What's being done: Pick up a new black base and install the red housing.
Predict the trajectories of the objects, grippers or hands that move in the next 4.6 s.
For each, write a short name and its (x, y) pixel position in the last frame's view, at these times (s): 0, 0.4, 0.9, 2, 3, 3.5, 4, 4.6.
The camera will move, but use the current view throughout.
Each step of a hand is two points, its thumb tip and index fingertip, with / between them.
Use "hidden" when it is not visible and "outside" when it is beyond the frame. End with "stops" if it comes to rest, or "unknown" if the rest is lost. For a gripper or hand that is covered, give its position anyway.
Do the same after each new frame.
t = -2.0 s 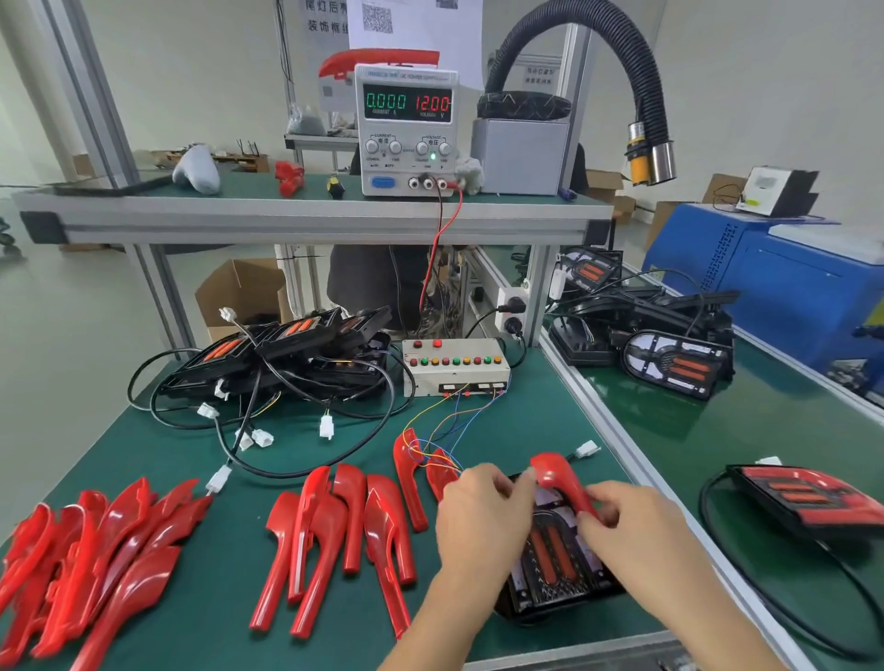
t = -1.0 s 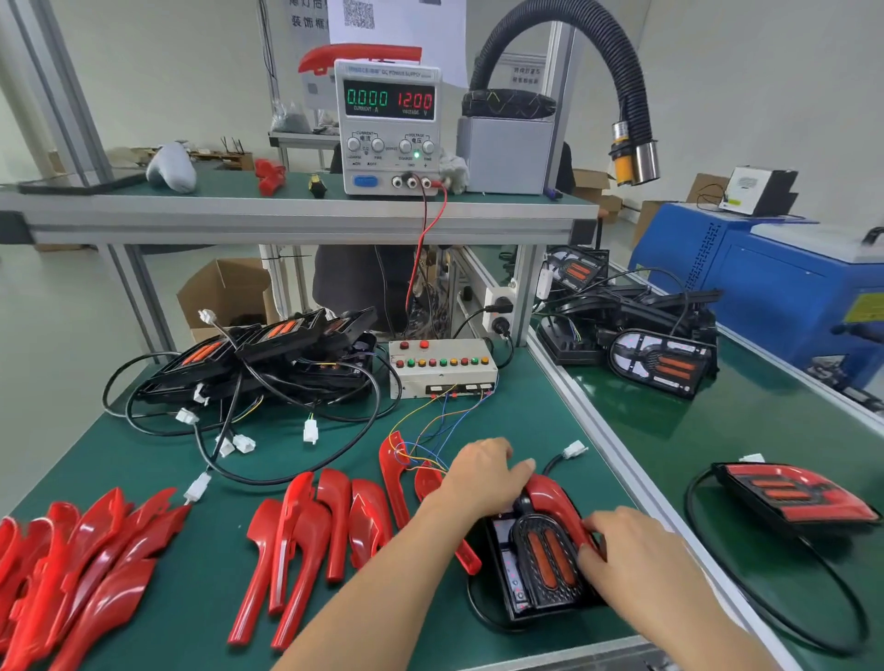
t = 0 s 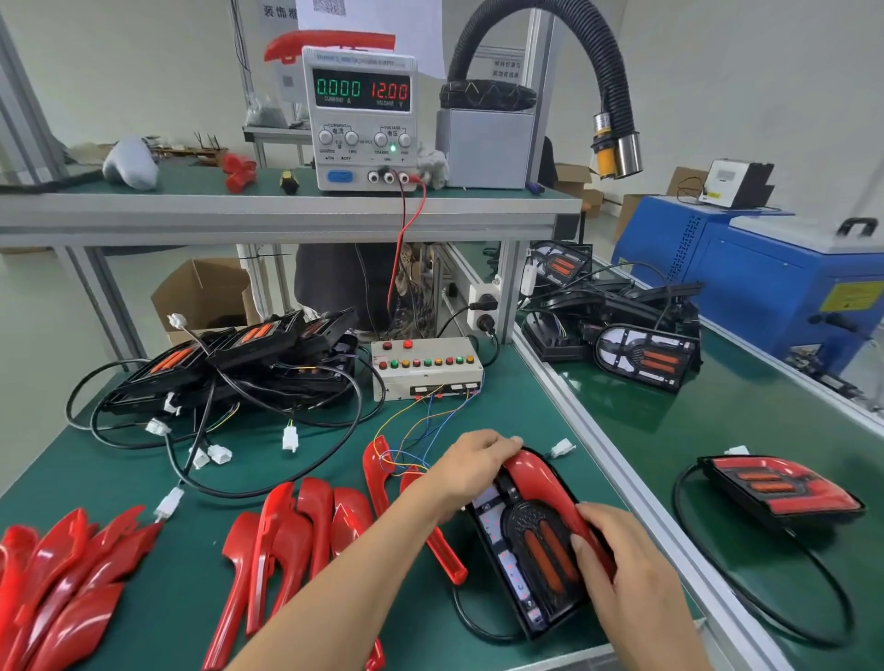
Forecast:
black tail light base with cable: (533, 545) (525, 543) (514, 545) (511, 546) (513, 544) (512, 545) stops
curved red housing piece: (552, 495) (538, 490) (525, 494) (522, 499) (523, 498) (521, 499) (513, 497) (511, 498)
left hand: (519, 435)/(511, 464) (515, 477)/(498, 451) (499, 474)/(480, 451) (497, 472)/(473, 456) (503, 481)/(475, 458) (502, 489)/(476, 457) (494, 490)/(473, 464) (490, 483)/(475, 466)
right hand: (576, 549)/(573, 516) (569, 535)/(566, 509) (561, 538)/(560, 503) (556, 540)/(552, 503) (555, 538)/(554, 489) (549, 536)/(549, 495) (560, 518)/(539, 510) (559, 521)/(543, 507)

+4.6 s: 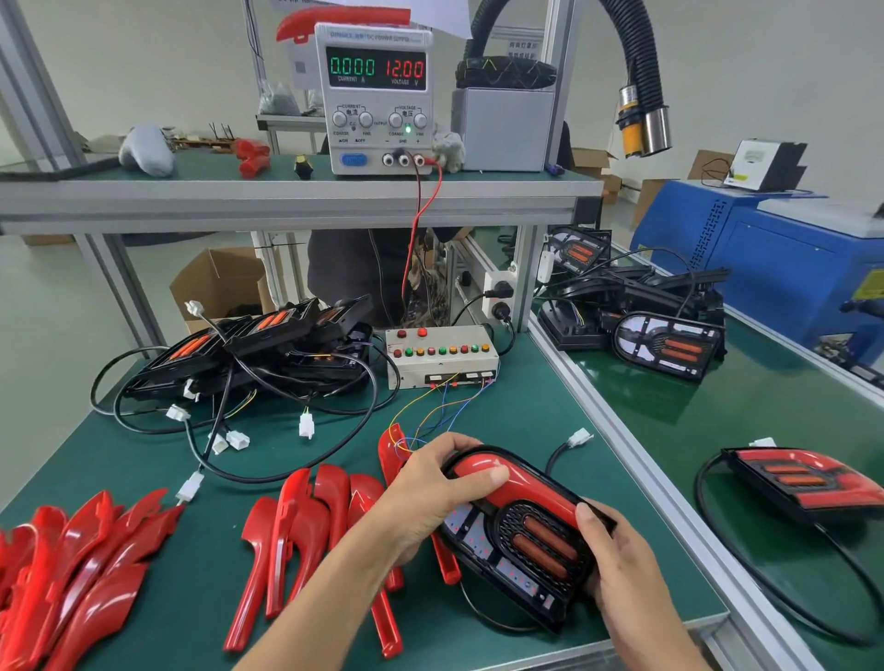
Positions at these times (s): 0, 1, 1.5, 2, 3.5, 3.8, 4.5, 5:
black tail light base with cable: (522, 534) (521, 534) (527, 534) (532, 533) (542, 529) stops
curved red housing piece: (529, 487) (528, 489) (534, 487) (539, 486) (554, 487) stops
curved red housing piece: (98, 609) (98, 609) (98, 609) (98, 609) (98, 609) (98, 609) (148, 575) (181, 552)
left hand: (507, 472)/(491, 455) (486, 460)/(490, 460) (497, 472)/(496, 453) (494, 474)/(496, 453) (188, 515)/(187, 523) unknown
right hand: (579, 511)/(561, 496) (578, 502)/(563, 499) (584, 504)/(564, 499) (572, 504)/(567, 500) (582, 508)/(577, 530) unknown

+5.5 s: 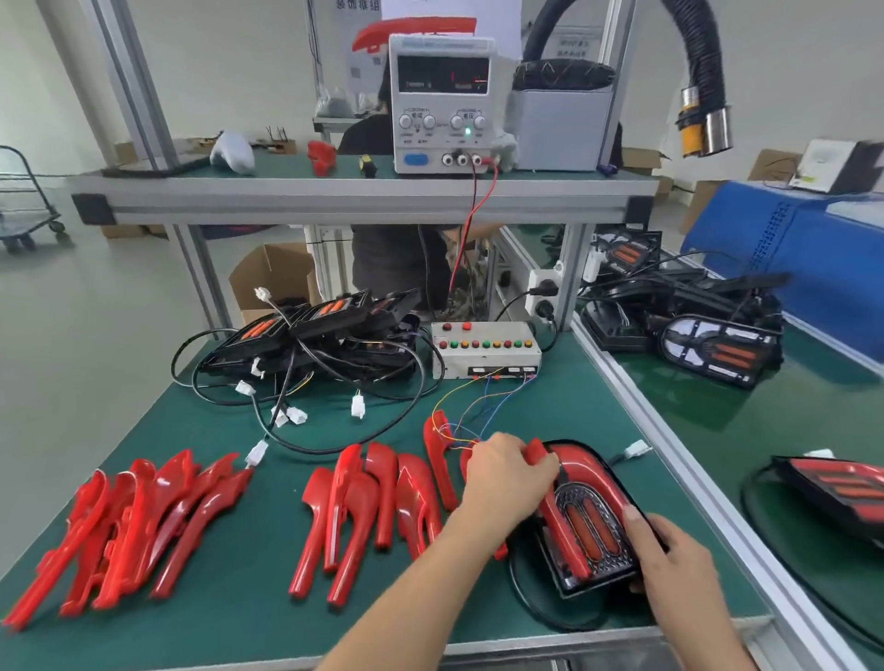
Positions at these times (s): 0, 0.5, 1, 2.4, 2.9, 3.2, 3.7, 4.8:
black tail light base with cable: (580, 519) (581, 520) (580, 519) (556, 452) stops
curved red housing piece: (597, 479) (597, 478) (595, 478) (561, 416) (549, 414) (549, 411) (554, 410) (555, 415)
curved red housing piece: (555, 515) (552, 529) (552, 526) (547, 482) (539, 488) stops
left hand: (547, 455)/(529, 482) (549, 462)/(519, 481) (548, 454)/(524, 467) (529, 448)/(525, 445) (525, 451)/(514, 437) (508, 455)/(511, 435) (504, 453)/(514, 435) (493, 450)/(507, 434)
right hand: (625, 511)/(618, 529) (625, 513)/(612, 520) (624, 511)/(614, 519) (630, 484)/(614, 495) (599, 491)/(594, 494) (599, 490)/(593, 490) (607, 492)/(598, 491) (598, 501)/(583, 505)

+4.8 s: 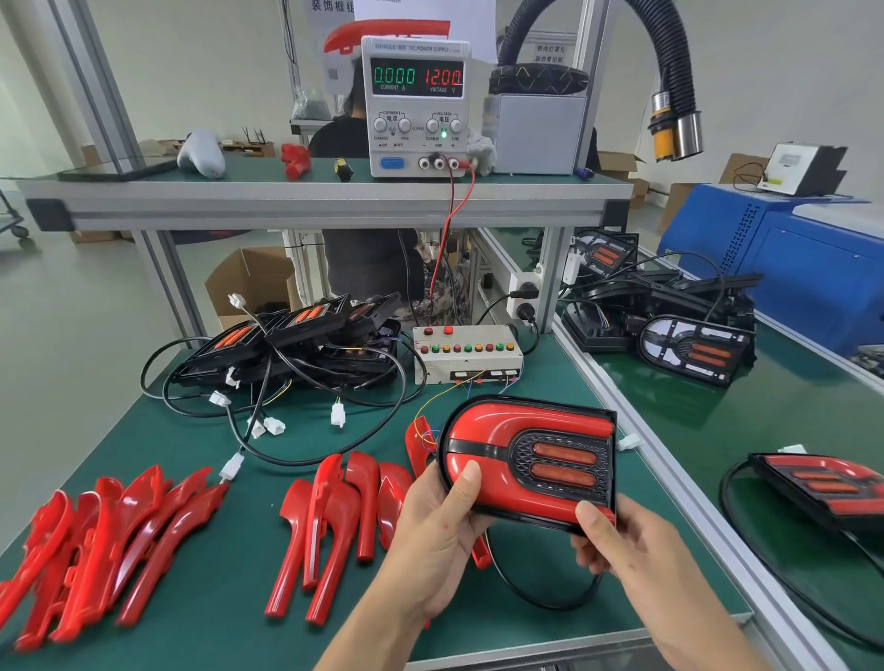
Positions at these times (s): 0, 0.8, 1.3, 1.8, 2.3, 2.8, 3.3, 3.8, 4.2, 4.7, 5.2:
black tail light base with cable: (532, 462) (533, 462) (535, 463) (529, 463) (524, 468) (533, 486) stops
curved red housing piece: (536, 421) (536, 421) (539, 420) (531, 420) (527, 428) (540, 445) (540, 441) (538, 440) (537, 440) (541, 448) (541, 449)
curved red housing piece: (521, 499) (522, 499) (524, 502) (537, 490) (530, 494) (527, 500) (517, 509) stops
left hand: (473, 458)/(488, 441) (479, 461)/(493, 447) (485, 470)/(494, 453) (498, 485)/(496, 462) (481, 475)/(490, 460) (463, 463)/(494, 474) (465, 461)/(499, 471) (483, 486)/(496, 474) (476, 481)/(498, 473) (492, 487)/(503, 478) (490, 485)/(504, 480)
right hand: (580, 507)/(565, 511) (580, 508)/(570, 520) (584, 509)/(573, 516) (580, 511)/(577, 533) (573, 504)/(589, 457) (578, 515)/(583, 497) (558, 535)/(564, 522) (557, 540)/(563, 526) (562, 536)/(566, 521) (564, 542)/(570, 527) (558, 542)/(562, 525)

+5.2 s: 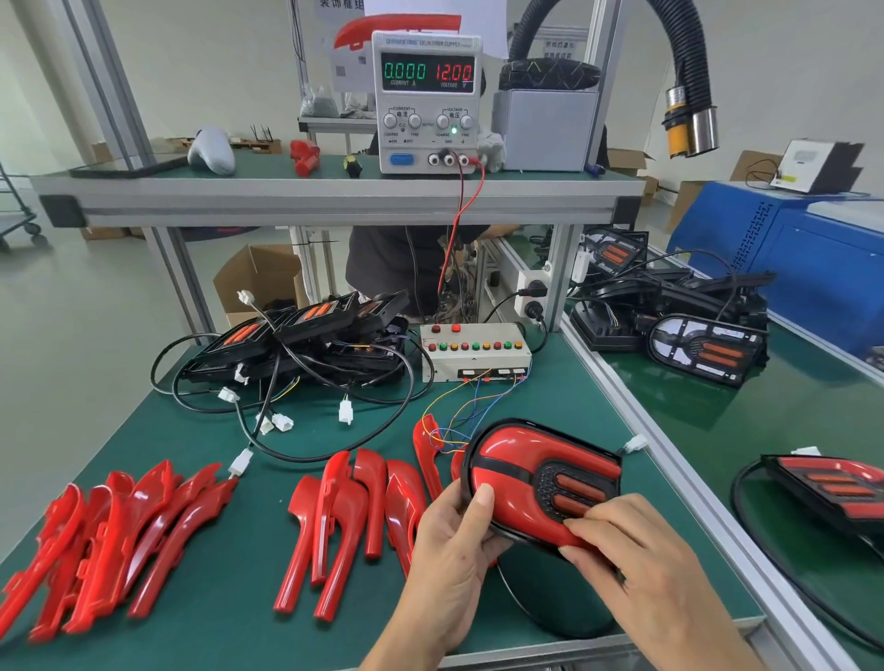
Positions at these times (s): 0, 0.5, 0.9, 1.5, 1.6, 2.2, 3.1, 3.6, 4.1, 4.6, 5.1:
curved red housing piece: (551, 448) (543, 448) (542, 446) (544, 449) (542, 450) (546, 450) (539, 443) (535, 438) (544, 439) (550, 443) (551, 443)
left hand: (500, 484)/(514, 479) (487, 484)/(505, 476) (477, 484)/(502, 483) (478, 489)/(506, 488) (475, 490)/(503, 487) (485, 484)/(499, 481) (500, 486)/(505, 476) (496, 487)/(496, 472) (506, 490)/(503, 475) (509, 494)/(509, 477) (510, 489)/(512, 477)
right hand: (568, 542)/(571, 525) (565, 542)/(570, 524) (563, 542)/(569, 504) (597, 526)/(604, 512) (598, 531)/(589, 516) (596, 541)/(592, 521) (612, 536)/(596, 513) (590, 553)/(588, 500) (602, 552)/(593, 499) (606, 561)/(594, 506) (610, 563)/(595, 507)

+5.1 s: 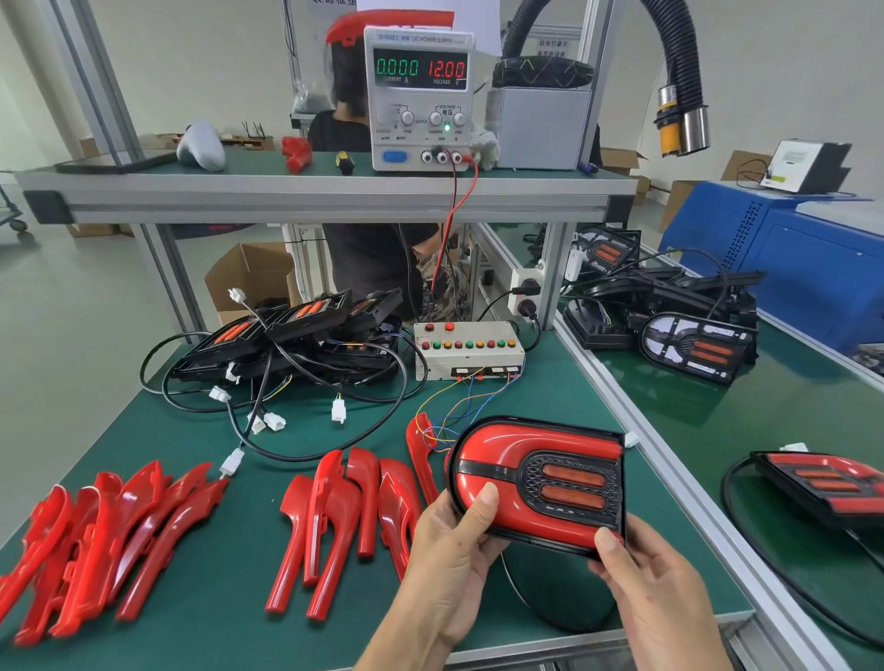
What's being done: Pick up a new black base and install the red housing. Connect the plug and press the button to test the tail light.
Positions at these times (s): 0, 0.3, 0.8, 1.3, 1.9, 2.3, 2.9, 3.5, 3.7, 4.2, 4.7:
black tail light base with cable: (540, 483) (538, 477) (537, 477) (541, 484) (555, 494) (645, 478) (636, 468) (662, 465) (677, 478) (621, 483) (575, 519)
curved red housing piece: (544, 441) (542, 435) (540, 434) (546, 443) (574, 455) (667, 463) (655, 456) (685, 454) (700, 472) (646, 470) (601, 503)
curved red housing piece: (528, 519) (526, 513) (525, 514) (529, 519) (531, 523) (639, 477) (648, 464) (663, 465) (666, 475) (582, 477) (532, 519)
left hand: (503, 487)/(505, 475) (503, 483)/(500, 471) (515, 499)/(501, 470) (535, 505)/(502, 470) (544, 515)/(516, 481) (559, 479)/(557, 468) (609, 484)/(602, 486) (545, 448)/(544, 448) (524, 402)/(518, 429) (471, 392)/(456, 422) (487, 445)/(475, 450)
right hand: (602, 560)/(587, 504) (598, 546)/(591, 495) (572, 538)/(579, 501) (572, 544)/(578, 518) (585, 556)/(591, 552) (665, 523)/(629, 524) (678, 515)/(631, 514) (684, 506)/(647, 515) (672, 502)/(650, 510) (585, 507)/(584, 536) (529, 586)/(540, 621)

